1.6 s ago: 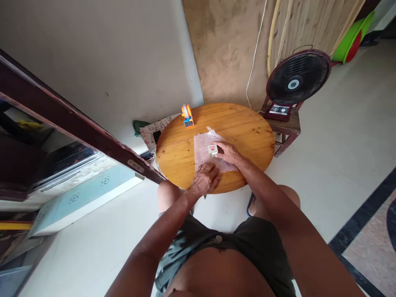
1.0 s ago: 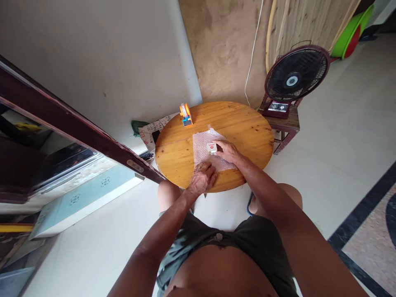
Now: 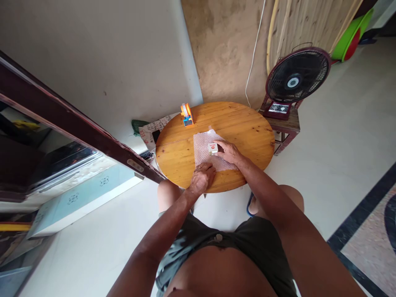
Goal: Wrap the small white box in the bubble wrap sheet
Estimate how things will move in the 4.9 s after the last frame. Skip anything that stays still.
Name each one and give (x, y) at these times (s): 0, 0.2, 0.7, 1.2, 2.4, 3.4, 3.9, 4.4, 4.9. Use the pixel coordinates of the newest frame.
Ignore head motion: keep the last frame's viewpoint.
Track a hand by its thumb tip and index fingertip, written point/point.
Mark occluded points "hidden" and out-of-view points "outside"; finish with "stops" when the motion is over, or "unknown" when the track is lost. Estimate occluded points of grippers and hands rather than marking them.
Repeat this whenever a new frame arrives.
bubble wrap sheet: (209, 151) (209, 151) (209, 151) (211, 151) (212, 143) stops
left hand: (214, 171)/(216, 170) (214, 172)/(216, 170) (215, 172)/(216, 171) (209, 173)/(214, 163) (209, 144)/(203, 148) (217, 163)/(217, 147) (221, 165)/(218, 147) (217, 160)/(218, 146) (218, 156)/(220, 147)
right hand: (216, 153)/(213, 142) (216, 153)/(212, 142) (216, 153)/(213, 139) (221, 174)/(216, 162) (221, 143)/(224, 149) (221, 144)/(224, 148) (221, 143)/(225, 146) (229, 143)/(237, 137) (221, 142)/(227, 140)

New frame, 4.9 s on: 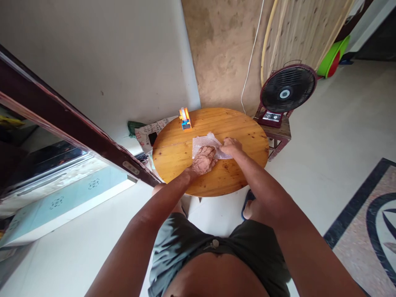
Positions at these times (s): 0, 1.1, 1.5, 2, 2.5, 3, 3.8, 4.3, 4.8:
left hand: (216, 161)/(218, 151) (223, 164)/(221, 155) (214, 160)/(218, 151) (209, 162)/(216, 154) (206, 160)/(212, 156) (208, 159)/(211, 154) (211, 155)/(214, 153) (194, 159)/(188, 150) (201, 153)/(193, 149)
right hand: (218, 147)/(224, 145) (219, 147)/(222, 150) (219, 145)/(221, 148) (214, 143)/(214, 146) (214, 146)/(212, 143) (213, 148)/(209, 145) (215, 154)/(209, 150) stops

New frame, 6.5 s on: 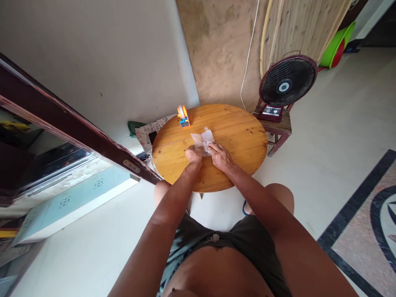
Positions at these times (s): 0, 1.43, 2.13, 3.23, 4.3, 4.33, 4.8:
right hand: (211, 153)/(205, 148) (211, 153)/(204, 149) (212, 153)/(205, 149) (208, 138)/(205, 139) (208, 139)/(208, 129) (208, 139)/(207, 129) (207, 139)/(203, 129)

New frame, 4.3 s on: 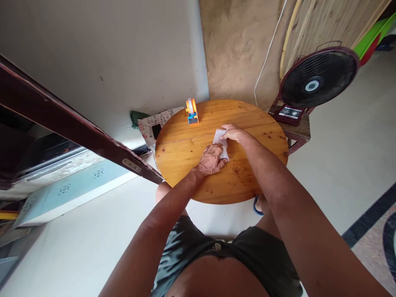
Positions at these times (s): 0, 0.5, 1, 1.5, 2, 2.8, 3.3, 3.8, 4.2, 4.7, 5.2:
bubble wrap sheet: (221, 144) (220, 144) (220, 146) (222, 153) (219, 158) (220, 157) (220, 152) stops
left hand: (227, 161)/(225, 151) (225, 160)/(225, 150) (223, 159)/(223, 149) (220, 160)/(222, 152) (214, 159)/(218, 149) (220, 159)/(217, 153) (221, 157)/(219, 145) stops
right hand: (219, 140)/(218, 128) (218, 139)/(214, 128) (222, 141)/(214, 126) (223, 151)/(215, 143) (226, 160)/(216, 155) (226, 158)/(217, 157) (225, 150)/(220, 147) (226, 150)/(219, 148) (226, 153)/(219, 150) (222, 153)/(219, 152) (222, 156)/(220, 152)

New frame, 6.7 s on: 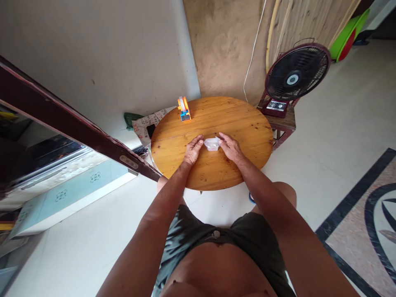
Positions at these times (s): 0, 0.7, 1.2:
left hand: (202, 140)/(203, 135) (210, 146)/(208, 139) (210, 145)/(208, 138)
right hand: (219, 140)/(217, 133) (216, 145)/(215, 137) (219, 149)/(212, 136)

